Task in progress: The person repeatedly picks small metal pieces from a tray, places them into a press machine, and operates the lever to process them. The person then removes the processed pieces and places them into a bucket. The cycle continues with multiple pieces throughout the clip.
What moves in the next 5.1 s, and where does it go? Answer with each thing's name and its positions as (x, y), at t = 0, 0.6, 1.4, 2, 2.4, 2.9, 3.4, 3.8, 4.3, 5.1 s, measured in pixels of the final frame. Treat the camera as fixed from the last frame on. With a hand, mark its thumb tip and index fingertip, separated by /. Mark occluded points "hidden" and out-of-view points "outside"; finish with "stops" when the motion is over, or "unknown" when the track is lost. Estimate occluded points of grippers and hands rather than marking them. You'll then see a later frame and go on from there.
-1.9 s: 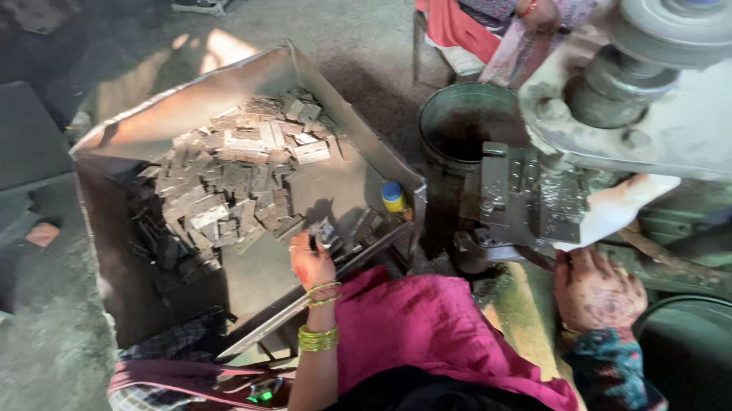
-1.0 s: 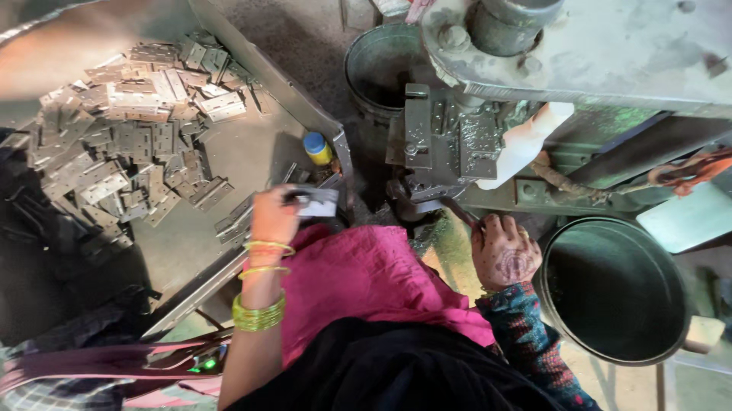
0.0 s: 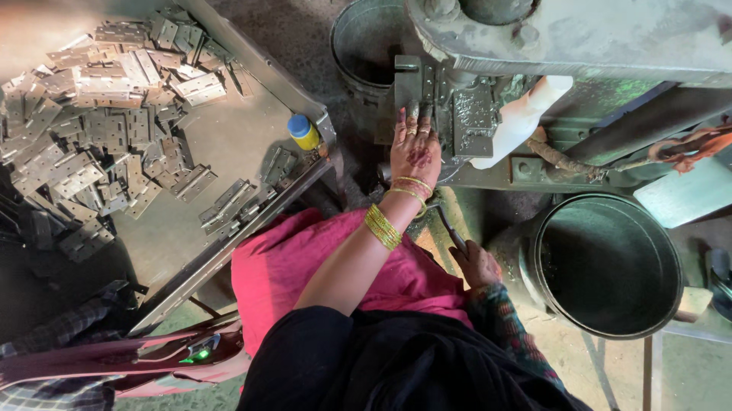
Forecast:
bent metal press lever: (447, 224) (446, 215) (444, 221) (454, 242) (446, 224) (440, 226) (438, 224) (441, 225) (447, 221) (439, 215)
small stack of metal hinge plates: (427, 112) (424, 99) (421, 105) hidden hidden hidden hidden hidden (426, 132) (410, 134)
left hand: (431, 141)/(427, 131) (428, 133)/(422, 122) (428, 139)/(423, 127) (440, 152)/(438, 127) (418, 142)/(420, 115) (411, 132)/(409, 115) (414, 122)/(410, 106) (410, 149)/(403, 127) (435, 161)/(435, 154) (420, 164)/(415, 146)
right hand: (449, 249)/(463, 252) (450, 246)/(467, 251) (448, 247)/(463, 250) (462, 258)/(472, 262) (450, 251)/(461, 253) (442, 250)/(458, 253) (442, 249)/(458, 255) (454, 241)/(471, 226) (459, 214)/(467, 209) (459, 222)/(466, 216)

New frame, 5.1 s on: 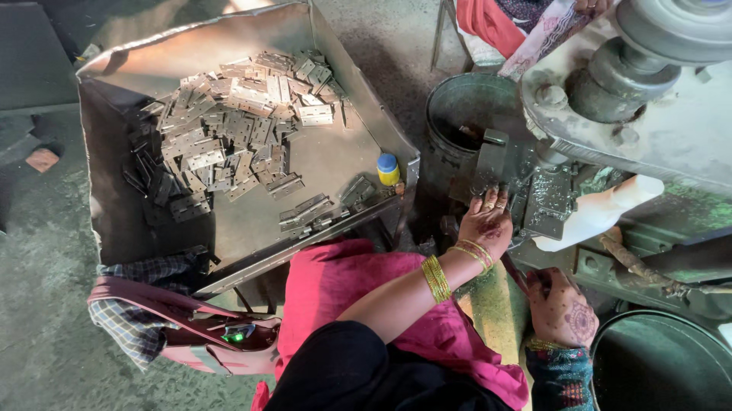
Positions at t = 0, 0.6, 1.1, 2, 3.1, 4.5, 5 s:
bent metal press lever: (512, 269) (511, 268) (510, 269) (508, 280) (494, 281) (501, 268) (494, 257)
small stack of metal hinge plates: (501, 190) (506, 189) (502, 191) (505, 181) hidden (446, 213) hidden
left hand: (503, 218)/(502, 201) (499, 222)/(501, 208) (499, 220)/(500, 205) (504, 208)/(504, 193) (496, 180)/(497, 168) (434, 227)/(443, 204) (334, 179)/(333, 173)
right hand: (532, 282)/(540, 279) (532, 281)/(539, 276) (528, 280)/(537, 278) (506, 301)/(524, 305) (492, 304)/(502, 313) (528, 283)/(544, 278) (524, 257)/(538, 261)

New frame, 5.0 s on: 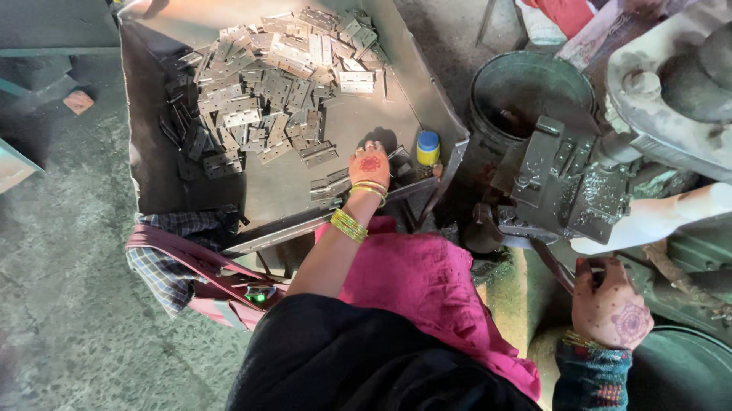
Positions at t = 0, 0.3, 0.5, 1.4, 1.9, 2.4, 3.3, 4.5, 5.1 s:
bent metal press lever: (547, 258) (548, 257) (553, 262) (548, 265) (564, 271) (540, 286) (540, 282) (559, 271) (552, 271)
small stack of metal hinge plates: (392, 160) (393, 155) (398, 157) (535, 196) (554, 191) (560, 176) (566, 159) (549, 187) (561, 172)
left hand: (379, 156)/(378, 150) (384, 162)/(382, 156) (387, 157)/(387, 148) (541, 218)/(539, 208) (556, 224)/(559, 209) (560, 200)/(560, 187) (566, 182)/(561, 172) (552, 218)/(556, 201) (560, 199)/(559, 183)
right hand: (582, 263)/(595, 269) (580, 259)/(596, 260) (580, 263)/(595, 261) (573, 268)/(585, 267) (575, 281)/(590, 277) (533, 309)/(546, 317) (537, 311)/(548, 323) (584, 274)/(590, 272) (553, 293)/(573, 293)

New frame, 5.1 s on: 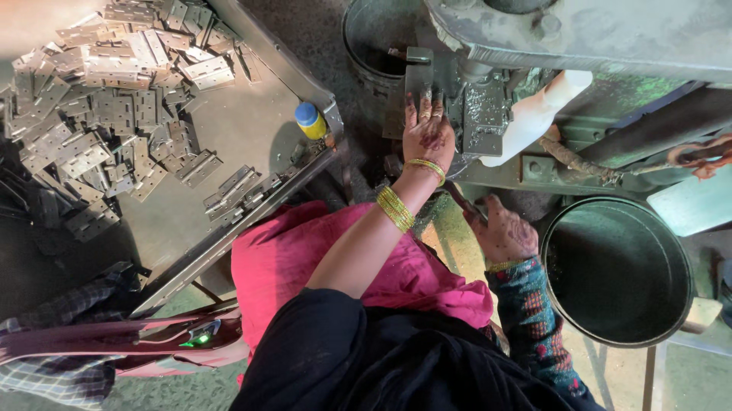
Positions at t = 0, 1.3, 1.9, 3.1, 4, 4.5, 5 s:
bent metal press lever: (460, 198) (459, 204) (453, 215) (454, 208) (447, 196) stops
small stack of metal hinge plates: (438, 98) (441, 84) (436, 89) (429, 71) hidden hidden hidden
small stack of metal hinge plates: (232, 192) (232, 192) (232, 192) (232, 192) (221, 191) (224, 182) (213, 175)
left hand: (444, 127)/(439, 110) (444, 119)/(437, 101) (438, 122)/(434, 101) (435, 101)/(428, 90) (230, 199)/(208, 172) (225, 200)/(206, 174) (211, 190)/(199, 172)
right hand: (466, 218)/(484, 210) (465, 231)/(484, 235) (456, 236)/(471, 240) (459, 235)/(476, 239) (479, 200)/(482, 200) stops

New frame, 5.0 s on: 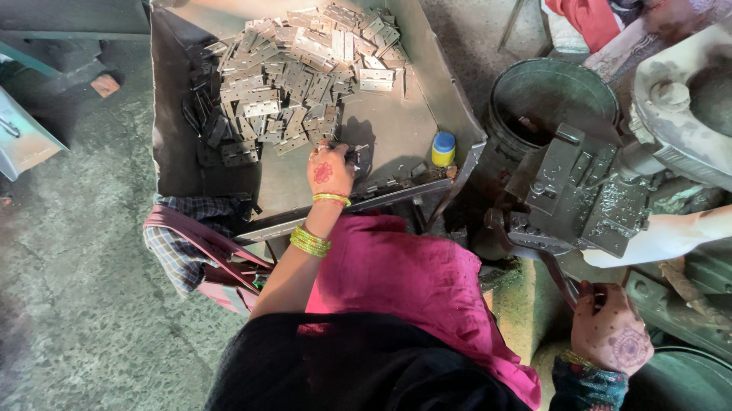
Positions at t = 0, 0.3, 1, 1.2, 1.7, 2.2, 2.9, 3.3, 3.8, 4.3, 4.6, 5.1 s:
bent metal press lever: (555, 272) (556, 269) (579, 277) (566, 278) (553, 288) (542, 292) (557, 288) (554, 289) (541, 288) (552, 278) (559, 279) (561, 276)
small stack of metal hinge plates: (352, 159) (362, 167) (577, 209) (576, 191) (582, 178) (592, 179) (585, 196) (593, 170) (582, 156) (591, 183) (597, 201) (582, 190)
left hand: (348, 169)/(347, 152) (361, 176)/(360, 163) (566, 231)/(565, 222) (562, 221)/(565, 208) (565, 207)/(566, 197) (574, 211)/(582, 198) (565, 222)/(573, 204) (577, 201)/(578, 177) (571, 188)/(571, 174) (556, 228)/(561, 199) (577, 223)/(586, 217) (566, 215)/(569, 201)
right hand: (587, 286)/(593, 294) (587, 282)/(594, 294) (584, 289)/(601, 285) (562, 296)/(587, 292) (546, 311)/(564, 316) (536, 316)/(550, 331) (550, 308)/(569, 325) (546, 316)/(564, 328) (536, 316)/(553, 325) (563, 299)/(579, 301) (570, 295)/(583, 290) (563, 295)/(581, 298)

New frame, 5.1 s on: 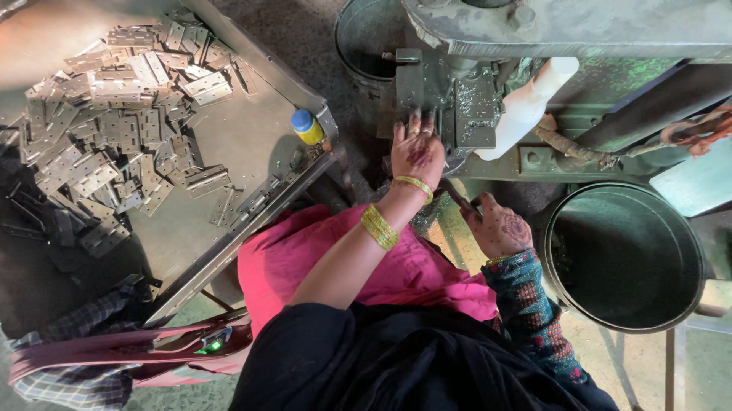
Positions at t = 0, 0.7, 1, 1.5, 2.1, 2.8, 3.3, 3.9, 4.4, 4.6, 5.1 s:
bent metal press lever: (455, 196) (457, 205) (453, 213) (454, 216) (453, 217) (453, 197) (441, 198) (448, 199) (445, 197) stops
small stack of metal hinge plates: (430, 116) (434, 89) (429, 88) (429, 93) (426, 79) (407, 82) hidden hidden hidden hidden hidden
small stack of metal hinge plates: (208, 180) (208, 180) (208, 180) (208, 180) (208, 180) (208, 180) (208, 180) (214, 184) (194, 181) (204, 184) (385, 147)
left hand: (433, 143)/(431, 128) (434, 121)/(428, 101) (436, 119)/(431, 104) (431, 125)/(426, 109) (429, 114)/(422, 97) (420, 123)/(416, 94) (245, 208)/(232, 186) (201, 195)/(198, 176) (217, 200)/(200, 186) (208, 187)/(194, 178) (363, 155)/(373, 138)
right hand: (464, 212)/(479, 206) (462, 234)/(480, 236) (458, 239)/(474, 243) (457, 236)/(476, 240) (453, 240)/(469, 245) (477, 210)/(485, 201) (463, 213)/(477, 203) (468, 216)/(484, 207) (466, 216)/(481, 209) (464, 216)/(480, 210) (461, 215)/(475, 209)

